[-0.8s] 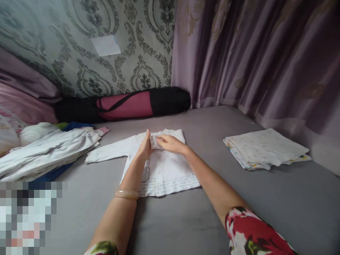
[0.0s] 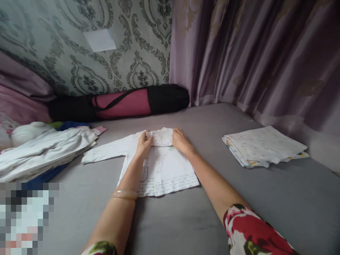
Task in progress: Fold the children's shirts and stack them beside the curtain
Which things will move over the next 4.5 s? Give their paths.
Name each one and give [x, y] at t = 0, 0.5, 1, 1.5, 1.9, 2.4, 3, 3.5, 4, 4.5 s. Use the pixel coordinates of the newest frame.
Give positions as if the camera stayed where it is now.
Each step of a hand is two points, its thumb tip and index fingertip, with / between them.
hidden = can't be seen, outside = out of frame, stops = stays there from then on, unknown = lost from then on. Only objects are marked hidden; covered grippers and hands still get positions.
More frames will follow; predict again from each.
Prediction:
left hand: [154, 135]/[151, 132] [149, 142]/[153, 136] [147, 140]/[151, 135] [147, 144]/[150, 138] [143, 146]/[146, 139] [145, 168]/[146, 162] [146, 170]/[146, 162] [140, 170]/[145, 162] [138, 169]/[144, 165] [139, 169]/[144, 165]
right hand: [175, 136]/[172, 132] [169, 138]/[175, 130] [166, 139]/[170, 131] [167, 139]/[174, 131] [167, 137]/[174, 130] [165, 139]/[172, 131] [149, 146]/[151, 138] [140, 148]/[145, 139] [133, 143]/[137, 135] [130, 141]/[135, 135]

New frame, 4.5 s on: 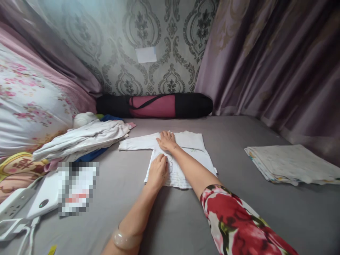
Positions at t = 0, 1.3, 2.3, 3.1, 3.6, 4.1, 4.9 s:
left hand: [165, 163]/[170, 160] [166, 163]/[169, 161] [163, 159]/[165, 159] [153, 159]/[151, 159] unknown
right hand: [157, 137]/[160, 134] [178, 137]/[184, 133] [166, 142]/[169, 134] [144, 139]/[145, 140] [115, 152]/[120, 145] [127, 137]/[127, 138] [172, 120]/[171, 119]

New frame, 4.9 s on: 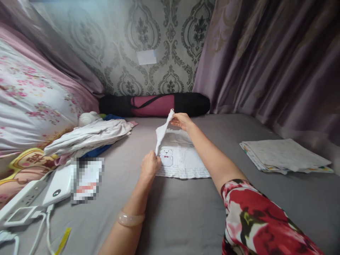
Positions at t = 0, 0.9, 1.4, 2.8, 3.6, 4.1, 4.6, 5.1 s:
left hand: [156, 157]/[156, 158] [156, 152]/[154, 148] [160, 137]/[164, 134] [157, 147]/[158, 147] [169, 138]/[165, 133] [169, 136]/[167, 131] [171, 138]/[168, 134] [175, 138]/[172, 133]

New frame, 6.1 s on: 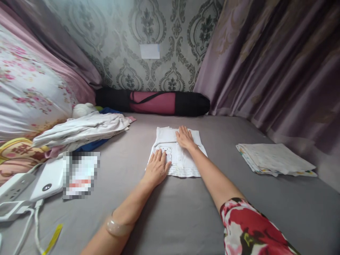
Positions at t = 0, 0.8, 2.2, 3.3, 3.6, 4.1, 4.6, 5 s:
right hand: [177, 133]/[181, 129] [165, 136]/[168, 131] [165, 132]/[169, 127] [185, 168]/[184, 155] [210, 165]/[207, 160] [210, 174]/[205, 163] [213, 170]/[203, 166] [202, 175]/[194, 173]

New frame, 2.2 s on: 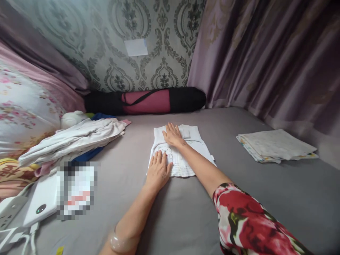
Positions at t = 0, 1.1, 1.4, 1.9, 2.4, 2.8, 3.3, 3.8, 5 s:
white long-sleeved children's shirt: [178, 150] [180, 150] [181, 151] [181, 152] [181, 152] [181, 152] [181, 148] [180, 137] [178, 135]
left hand: [170, 164]/[165, 153] [183, 172]/[180, 159] [159, 165]/[156, 156] [154, 166]/[153, 158] [149, 172]/[156, 168] [158, 172]/[162, 173] [155, 155]/[160, 153] [160, 134]/[162, 132] [156, 130]/[153, 130]
right hand: [163, 132]/[166, 126] [187, 167]/[185, 154] [213, 161]/[209, 156] [213, 170]/[207, 159] [216, 165]/[205, 163] [206, 172]/[198, 172] [207, 158]/[197, 158] [200, 137]/[191, 137] [199, 127]/[200, 126]

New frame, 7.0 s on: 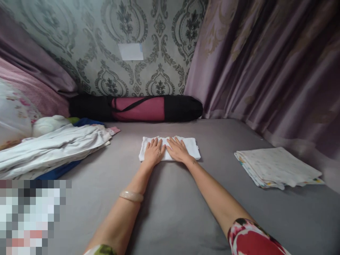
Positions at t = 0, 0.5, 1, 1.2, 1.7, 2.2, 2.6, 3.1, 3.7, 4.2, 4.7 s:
left hand: [164, 146]/[162, 140] [162, 146]/[158, 140] [153, 144]/[146, 138] [153, 145]/[145, 139] [159, 145]/[156, 140] [152, 142]/[152, 139] [143, 138]/[146, 137] [138, 134]/[142, 140] [140, 135]/[143, 140] [160, 145]/[160, 140] [160, 145]/[156, 140]
right hand: [168, 147]/[168, 140] [176, 145]/[178, 138] unknown

